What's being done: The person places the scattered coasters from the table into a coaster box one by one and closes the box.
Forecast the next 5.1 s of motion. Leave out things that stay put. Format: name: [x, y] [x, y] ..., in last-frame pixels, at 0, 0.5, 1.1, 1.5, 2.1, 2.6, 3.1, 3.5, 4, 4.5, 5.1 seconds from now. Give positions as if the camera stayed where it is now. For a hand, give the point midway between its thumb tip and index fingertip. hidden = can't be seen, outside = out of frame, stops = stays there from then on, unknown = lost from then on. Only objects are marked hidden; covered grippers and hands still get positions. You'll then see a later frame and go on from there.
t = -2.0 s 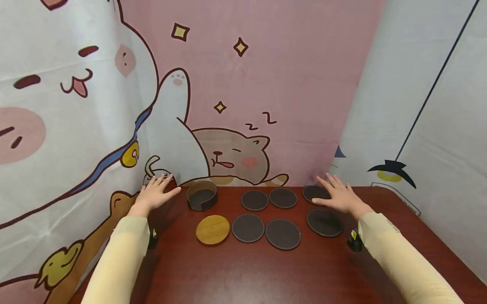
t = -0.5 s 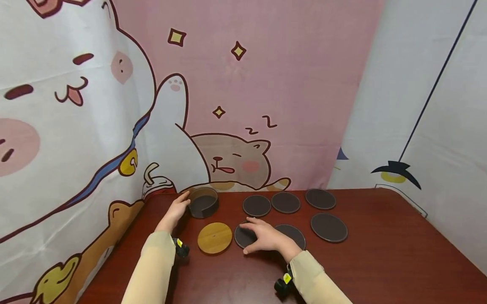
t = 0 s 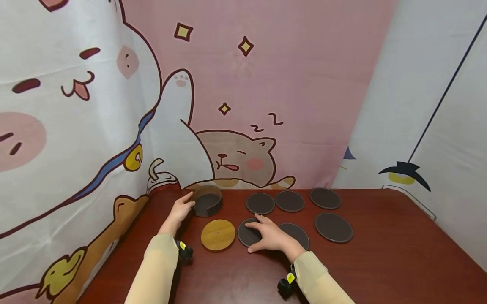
round brown coaster box: [207, 202] [207, 206] [208, 209] [209, 209] [208, 209] [208, 209] [208, 209] [206, 210] [204, 211] [203, 212] [207, 209]
dark round coaster: [253, 233] [252, 234] [253, 234] [253, 233] [251, 224] [247, 205] [237, 200] [226, 200] [217, 203] [213, 205] [209, 212]
left hand: [198, 198] [198, 203] [200, 207] stops
right hand: [251, 238] [252, 238] [252, 239] [253, 238] [253, 228] [250, 209] [239, 203] [228, 203] [219, 204] [215, 206] [214, 208]

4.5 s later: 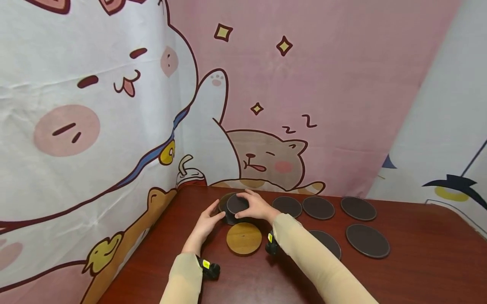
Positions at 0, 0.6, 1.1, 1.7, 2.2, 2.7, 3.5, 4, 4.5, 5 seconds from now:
dark round coaster: [326, 244] [326, 244] [326, 244] [326, 244] [328, 249] [326, 247] [326, 236] [325, 233] [315, 220] [300, 210]
right hand: [241, 206] [240, 208] [277, 209] [319, 242] [321, 251] [321, 251] [321, 241] [320, 238] [313, 227] [299, 217]

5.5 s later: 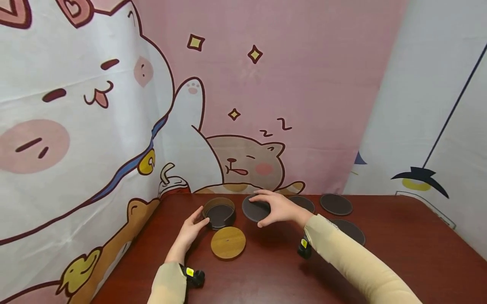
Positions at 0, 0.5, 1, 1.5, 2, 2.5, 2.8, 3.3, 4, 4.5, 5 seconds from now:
dark round coaster: [256, 208] [243, 204] [233, 207] [227, 211] [219, 213] stops
dark round coaster: [270, 208] [270, 208] [270, 208] [270, 208] [270, 208] [270, 208] [270, 208] [270, 208] [269, 209] [269, 206] [271, 196]
right hand: [258, 213] [244, 208] [235, 210] [229, 214] [223, 215] [232, 209] [250, 205] [269, 206] [269, 211] [269, 208] [273, 197]

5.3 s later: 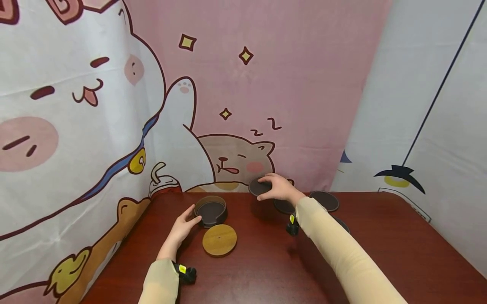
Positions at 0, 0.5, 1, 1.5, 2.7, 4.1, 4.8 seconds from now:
dark round coaster: [260, 187] [254, 185] [239, 192] [220, 200] [210, 210] stops
right hand: [263, 190] [257, 189] [243, 195] [224, 203] [215, 211] [287, 198] [286, 202]

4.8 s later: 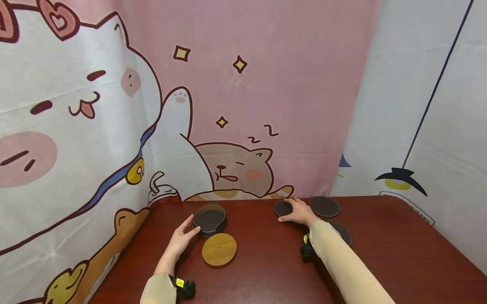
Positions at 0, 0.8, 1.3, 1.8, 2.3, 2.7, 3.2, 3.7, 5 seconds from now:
dark round coaster: [285, 209] [282, 206] [280, 198] [277, 193] [259, 197] [246, 200] [226, 210] [214, 218] [210, 219]
right hand: [287, 210] [284, 209] [283, 200] [279, 195] [261, 200] [247, 203] [229, 213] [217, 221] [270, 212]

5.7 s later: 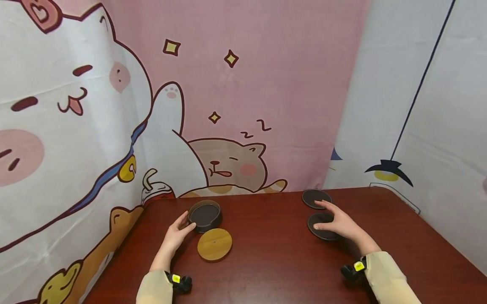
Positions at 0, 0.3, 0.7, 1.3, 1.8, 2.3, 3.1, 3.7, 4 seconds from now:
dark round coaster: [324, 226] [324, 226] [322, 226] [323, 226] [321, 215] [318, 195] [287, 194] [254, 196] [237, 199]
right hand: [321, 214] [324, 219] [324, 226] [325, 229] [324, 218] [319, 198] [290, 198] [258, 199] [243, 204]

